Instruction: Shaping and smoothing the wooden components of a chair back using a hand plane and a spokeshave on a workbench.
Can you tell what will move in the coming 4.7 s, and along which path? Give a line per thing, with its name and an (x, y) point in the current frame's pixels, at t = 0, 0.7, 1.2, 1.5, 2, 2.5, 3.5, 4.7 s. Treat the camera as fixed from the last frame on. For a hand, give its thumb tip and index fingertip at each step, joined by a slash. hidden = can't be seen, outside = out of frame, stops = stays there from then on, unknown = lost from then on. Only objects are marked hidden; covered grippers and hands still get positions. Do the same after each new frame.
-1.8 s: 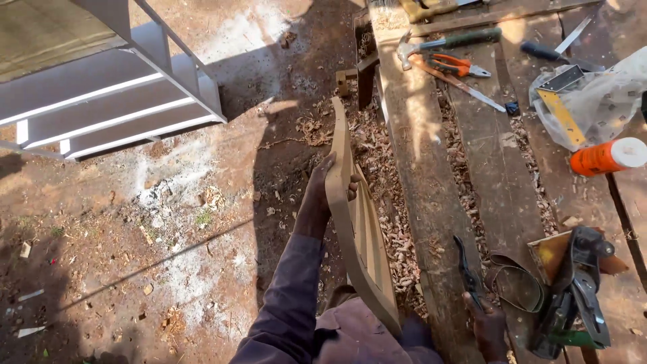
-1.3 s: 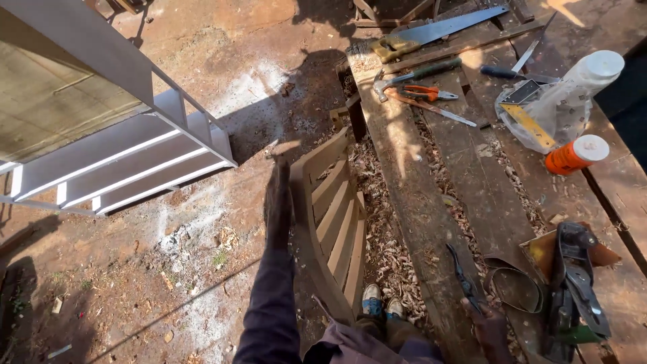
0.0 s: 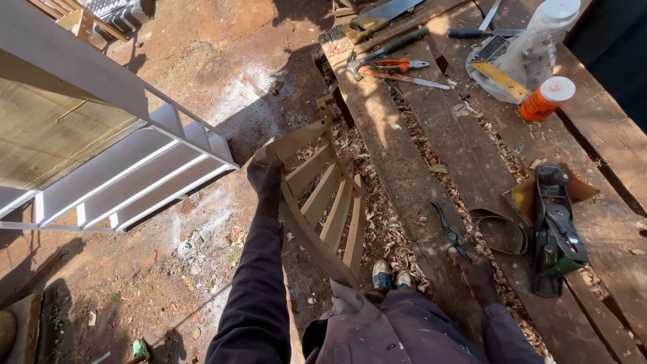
slatted wooden chair back: (318, 200) (299, 190) (275, 186) (278, 186) (299, 214) (300, 203) (343, 205) (351, 181)
black metal spokeshave: (450, 233) (421, 217) (380, 182) (374, 184) (378, 212) (360, 173) (350, 156) (351, 148)
left hand: (285, 168)/(278, 174) (233, 172)/(230, 176) (216, 197)/(222, 206) (207, 199)/(217, 212) (261, 214)/(244, 212) (267, 227)/(257, 239) (342, 255)/(348, 248) (391, 238)/(357, 216)
right hand: (452, 250)/(454, 264) (405, 230)/(408, 249) (366, 189)/(372, 199) (367, 188)/(367, 197) (369, 216)/(363, 224) (340, 190)/(359, 195) (334, 181)/(342, 178) (351, 154)/(357, 157)

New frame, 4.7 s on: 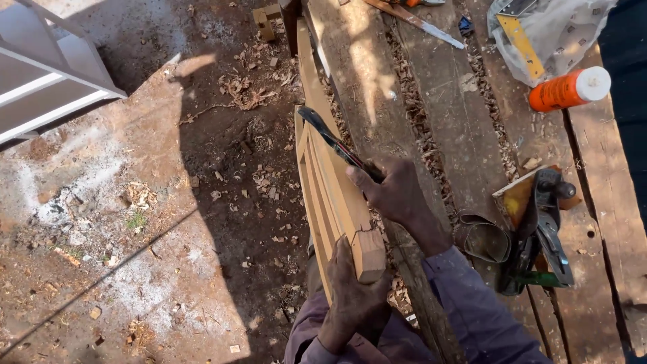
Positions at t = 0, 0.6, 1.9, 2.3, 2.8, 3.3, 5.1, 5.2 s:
slatted wooden chair back: (330, 187) (361, 200) (368, 196) (346, 188) (336, 217) (331, 196) (325, 190) (325, 195)
black metal spokeshave: (342, 149) (499, 302) (566, 310) stops
metal hand plane with green handle: (538, 233) (538, 233) (538, 236) (540, 233) (556, 349) (447, 324) (418, 266) (429, 271)
left hand: (387, 274)/(339, 239) (373, 252)/(338, 232) (341, 247)/(370, 231) (395, 262)/(370, 241) (395, 254)/(343, 215) (396, 257)/(345, 221) (362, 181)/(351, 189) (351, 188)/(340, 191)
right hand: (349, 167)/(350, 164) (485, 314)/(468, 336) (519, 256)/(524, 254) (545, 251)/(545, 253) outside outside/(471, 291) (468, 333)/(465, 292) (458, 317)/(452, 267)

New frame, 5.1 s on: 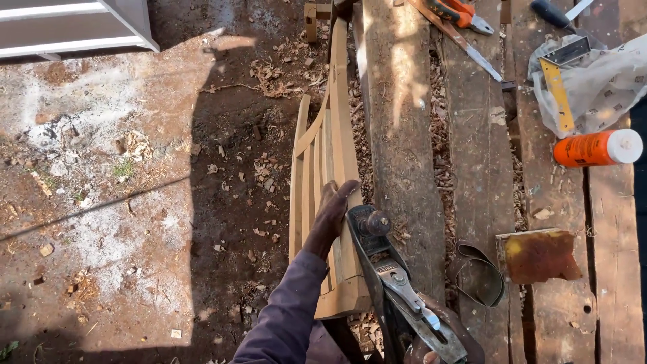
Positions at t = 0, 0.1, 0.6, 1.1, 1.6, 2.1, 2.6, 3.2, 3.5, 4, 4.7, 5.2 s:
slatted wooden chair back: (327, 182) (325, 187) (329, 198) (339, 208) (351, 220) (345, 228) (336, 224) (340, 223) (335, 222) stops
metal hand plane with green handle: (399, 293) (410, 299) (454, 349) (452, 356) outside outside outside outside (429, 357) outside (429, 328) (431, 315)
left hand: (367, 182)/(352, 191) (354, 185)/(341, 188) (362, 184)/(347, 183) (371, 190)/(349, 185) (371, 212)/(359, 219) (407, 315)/(372, 262) (395, 308)/(366, 261) (409, 309)/(380, 268) (409, 306)/(377, 273) (418, 308)/(375, 262) (396, 308)/(370, 265) (403, 308)/(372, 267)
right hand: outside/(443, 335) (429, 359)/(435, 302) outside/(486, 351) outside outside outside outside outside outside/(453, 348) outside outside/(454, 325) (453, 345)/(453, 311)

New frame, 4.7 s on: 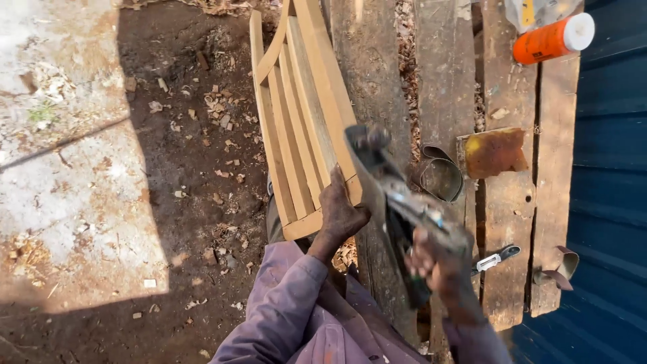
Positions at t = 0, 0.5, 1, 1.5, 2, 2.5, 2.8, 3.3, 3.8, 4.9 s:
metal hand plane with green handle: (399, 207) (401, 197) (392, 183) (390, 179) (391, 168) (393, 175) (400, 247) (404, 244) (404, 242) (419, 230)
left hand: (367, 204)/(339, 168) (373, 201)/(341, 169) (369, 201)/(342, 165) (360, 205)/(338, 164) (373, 183)/(354, 178) (371, 199)/(345, 166) (343, 172)/(356, 180) (380, 202)/(355, 167) (377, 201)/(357, 175) (368, 194)/(344, 165)
right hand: (433, 232)/(422, 202) (422, 218)/(421, 191) (413, 198)/(415, 170) (406, 196)/(403, 171) (408, 178)/(403, 153) (415, 191)/(409, 162) (423, 297)/(424, 244) (423, 288)/(431, 237) (435, 270)/(435, 236) (457, 265)/(447, 228)

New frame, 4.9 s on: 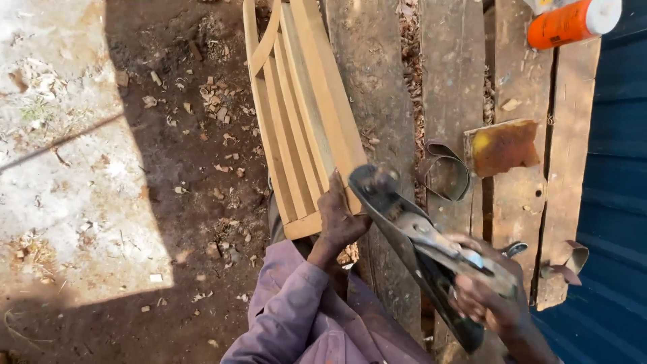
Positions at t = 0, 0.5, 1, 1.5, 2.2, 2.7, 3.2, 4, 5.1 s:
slatted wooden chair back: (301, 111) (302, 115) (302, 108) (303, 111) (309, 115) (306, 120) (311, 128) (313, 155) (307, 134)
metal hand plane with green handle: (423, 245) (423, 250) (419, 247) (416, 246) (395, 178) (392, 169) (414, 215) hidden (394, 245)
left hand: (370, 201)/(345, 171) (375, 205)/(347, 168) (380, 203)/(343, 167) (386, 207)/(351, 172) (375, 206)/(347, 178) (373, 205)/(345, 178) (381, 216)/(341, 167) (390, 224)/(370, 191) (375, 208)/(348, 170)
right hand: (462, 284)/(452, 243) (457, 294)/(451, 248) (459, 282)/(443, 240) (454, 282)/(438, 244) (419, 183)/(412, 157) (438, 215)/(431, 184) (435, 246)/(439, 207) (349, 150)/(344, 137) (409, 287)/(423, 247)

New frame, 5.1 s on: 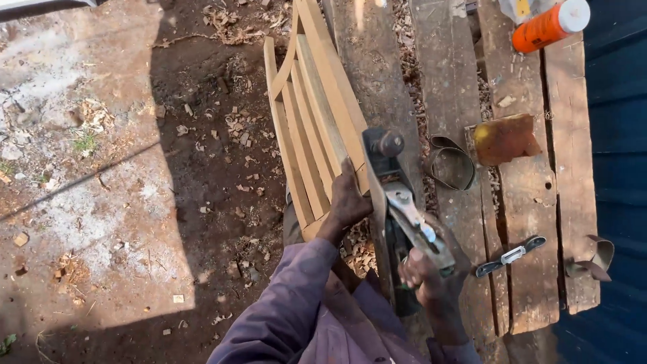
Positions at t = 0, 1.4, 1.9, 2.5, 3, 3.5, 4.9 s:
metal hand plane with green handle: (399, 214) (402, 251) (413, 184) (403, 229) (402, 256) (415, 184) (406, 231)
left hand: (382, 192)/(355, 161) (354, 154)/(370, 176) (382, 196)/(354, 162) (392, 196)/(354, 159) (391, 176)/(358, 166) (379, 188)/(356, 165) (389, 196)/(357, 165)
right hand: (416, 250)/(426, 215) (425, 292)/(430, 259) (436, 206)/(438, 181) (429, 260)/(428, 232) (416, 288)/(425, 260) (437, 212)/(441, 185) (431, 273)/(429, 240)

